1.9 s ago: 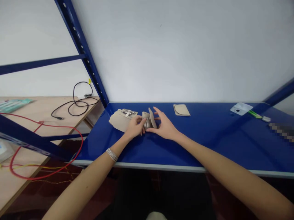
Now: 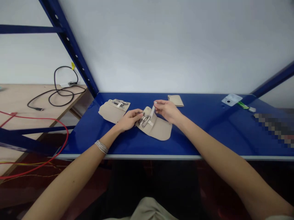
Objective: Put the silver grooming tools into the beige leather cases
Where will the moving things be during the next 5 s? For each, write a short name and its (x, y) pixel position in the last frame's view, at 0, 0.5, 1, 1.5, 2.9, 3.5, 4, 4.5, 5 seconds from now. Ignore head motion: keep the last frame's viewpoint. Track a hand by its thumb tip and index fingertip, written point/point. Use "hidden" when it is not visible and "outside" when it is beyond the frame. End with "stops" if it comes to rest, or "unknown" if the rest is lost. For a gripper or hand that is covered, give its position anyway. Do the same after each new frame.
beige leather case: (154, 125) (150, 123) (150, 122) (154, 124) (148, 130) stops
beige leather case: (113, 111) (113, 111) (113, 111) (113, 111) (115, 112) (117, 113) (117, 113) (118, 114) (122, 115)
bunch of silver grooming tools: (145, 120) (143, 117) (144, 116) (146, 118) (152, 112) stops
left hand: (146, 114)/(145, 116) (143, 111)/(143, 111) (147, 124)/(144, 109) (147, 127)/(146, 109) (111, 110)/(105, 102) (110, 109)/(107, 101) (110, 108)/(105, 102) (118, 110)/(109, 106) (119, 107)/(119, 107)
right hand: (152, 104)/(154, 103) (152, 107)/(152, 105) (144, 115)/(144, 110) (144, 113)/(144, 112) (153, 109)/(152, 107) stops

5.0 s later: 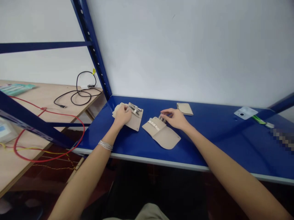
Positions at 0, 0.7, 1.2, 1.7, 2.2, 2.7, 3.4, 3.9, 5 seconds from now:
beige leather case: (133, 117) (148, 123) (149, 130) (146, 126) (148, 129) (147, 132) (146, 124) (149, 125) (140, 120)
flat silver nail file: hidden hidden (152, 114) (162, 111) hidden hidden hidden hidden hidden
silver nail clipper: hidden (149, 113) (150, 119) (146, 115) (146, 114) (149, 115) (159, 117) hidden hidden
silver nail clipper: hidden hidden (151, 123) (146, 121) (148, 124) (150, 127) (148, 120) (154, 119) (157, 119)
left hand: (131, 110)/(130, 110) (145, 117)/(146, 112) (146, 113)/(152, 116) (148, 114)/(147, 113) (151, 118)/(150, 113) (152, 122)/(152, 116) (148, 114)/(145, 110) (150, 116)/(148, 111) (136, 113)/(137, 111)
right hand: (162, 115)/(160, 113) (158, 114)/(157, 113) (157, 117)/(156, 116) (165, 112)/(165, 112) (155, 118)/(154, 116) (160, 113)/(158, 113) (162, 116)/(162, 117) (153, 121)/(152, 118) (162, 114)/(162, 115)

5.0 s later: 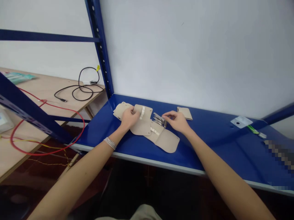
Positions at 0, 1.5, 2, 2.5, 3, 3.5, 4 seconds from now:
beige leather case: (141, 120) (170, 145) (158, 149) stops
beige leather case: (122, 111) (128, 111) (136, 112) (141, 118) (148, 123) (148, 124) (152, 126)
left hand: (138, 113)/(139, 112) (127, 111)/(121, 108) (133, 109)/(133, 107) (139, 114)/(142, 109) (151, 120)/(153, 116) (149, 117)/(148, 121) (151, 122)/(149, 115)
right hand: (164, 117)/(163, 117) (171, 142)/(172, 136) (155, 128)/(149, 126) (155, 124)/(154, 121) (154, 123)/(152, 124) (156, 124)/(156, 125) (159, 118)/(162, 119)

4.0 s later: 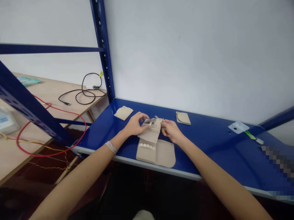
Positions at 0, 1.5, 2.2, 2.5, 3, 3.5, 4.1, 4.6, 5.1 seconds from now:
beige leather case: (152, 130) (152, 125) (152, 125) (149, 127) (153, 133) (157, 134) (157, 134) (153, 131) (144, 122)
flat silver nail file: hidden (154, 122) (163, 117) (162, 122) hidden hidden hidden hidden hidden
bunch of silver grooming tools: (150, 122) (144, 118) (144, 117) (143, 114) (150, 120) (152, 122) (152, 122) (158, 118) (160, 124)
left hand: (151, 126)/(149, 120) (150, 126)/(144, 117) (149, 121)/(144, 115) (147, 119)/(145, 113) (153, 129)/(151, 118) (156, 130)/(154, 116) (157, 129)/(155, 118) (153, 124)/(151, 115) (139, 114)/(138, 111)
right hand: (159, 123)/(161, 124) (156, 126)/(157, 120) (168, 116)/(169, 117) (164, 119)/(164, 119) (153, 124)/(154, 118) (156, 121)/(157, 119) (157, 121)/(158, 118) (162, 117)/(164, 116) (161, 121)/(163, 121)

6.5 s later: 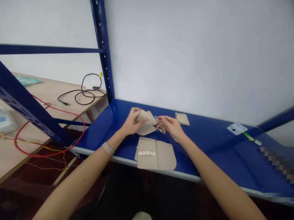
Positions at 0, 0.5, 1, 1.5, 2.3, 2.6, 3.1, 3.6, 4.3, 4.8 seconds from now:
beige leather case: (143, 118) (157, 133) (156, 131) (157, 133) (156, 126) (155, 126) (154, 125) (155, 125) (157, 126) (141, 112)
flat silver nail file: hidden hidden hidden hidden (153, 121) (152, 121) (152, 121) (155, 122) (162, 117) (163, 121)
bunch of silver grooming tools: hidden hidden (150, 134) (150, 137) (147, 124) (145, 123) (145, 123) (146, 125) (146, 123) (135, 112)
left hand: (145, 118)/(144, 115) (157, 140)/(159, 137) (149, 125)/(148, 117) (153, 132)/(147, 124) (153, 129)/(148, 126) (153, 130)/(150, 123) (153, 129)/(148, 121) (152, 130)/(149, 122) (153, 130)/(150, 120) (145, 116)/(138, 109)
right hand: (161, 117)/(158, 119) (155, 130)/(154, 123) (161, 118)/(162, 122) (162, 123)/(163, 120) (161, 121)/(167, 118) (160, 120)/(165, 118) (157, 123)/(156, 119) (155, 125)/(153, 122) (167, 115)/(169, 117) (163, 118)/(166, 117)

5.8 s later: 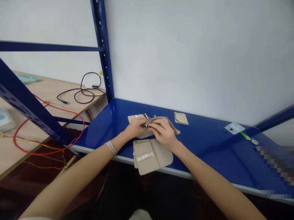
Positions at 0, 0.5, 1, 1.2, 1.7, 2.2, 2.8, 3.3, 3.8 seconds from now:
beige leather case: (136, 161) (136, 161) (136, 161) (136, 161) (139, 161) (143, 161) (151, 144) (151, 143) (149, 141)
beige leather case: (153, 156) (153, 156) (153, 156) (153, 156) (153, 156) (144, 161) (153, 144) (153, 142) (151, 141)
beige leather case: (161, 123) (156, 119) (138, 109) (136, 125) (150, 148) (143, 156) (152, 139) (152, 137) (150, 136)
bunch of silver grooming tools: (147, 125) (168, 115) (159, 124) hidden hidden hidden hidden hidden hidden
left hand: (152, 127)/(149, 127) (150, 121)/(146, 123) (136, 112)/(135, 110) (130, 123)/(131, 124) (148, 154)/(144, 143) (131, 163)/(123, 166) (141, 151)/(136, 150) (142, 150)/(140, 141) (141, 149)/(142, 138)
right hand: (153, 127)/(148, 125) (168, 116)/(168, 114) (159, 121)/(160, 121) (159, 121)/(160, 120) (165, 140)/(167, 138) (153, 154)/(163, 146) (162, 145)/(169, 137) (159, 144)/(162, 139) (158, 142)/(159, 136)

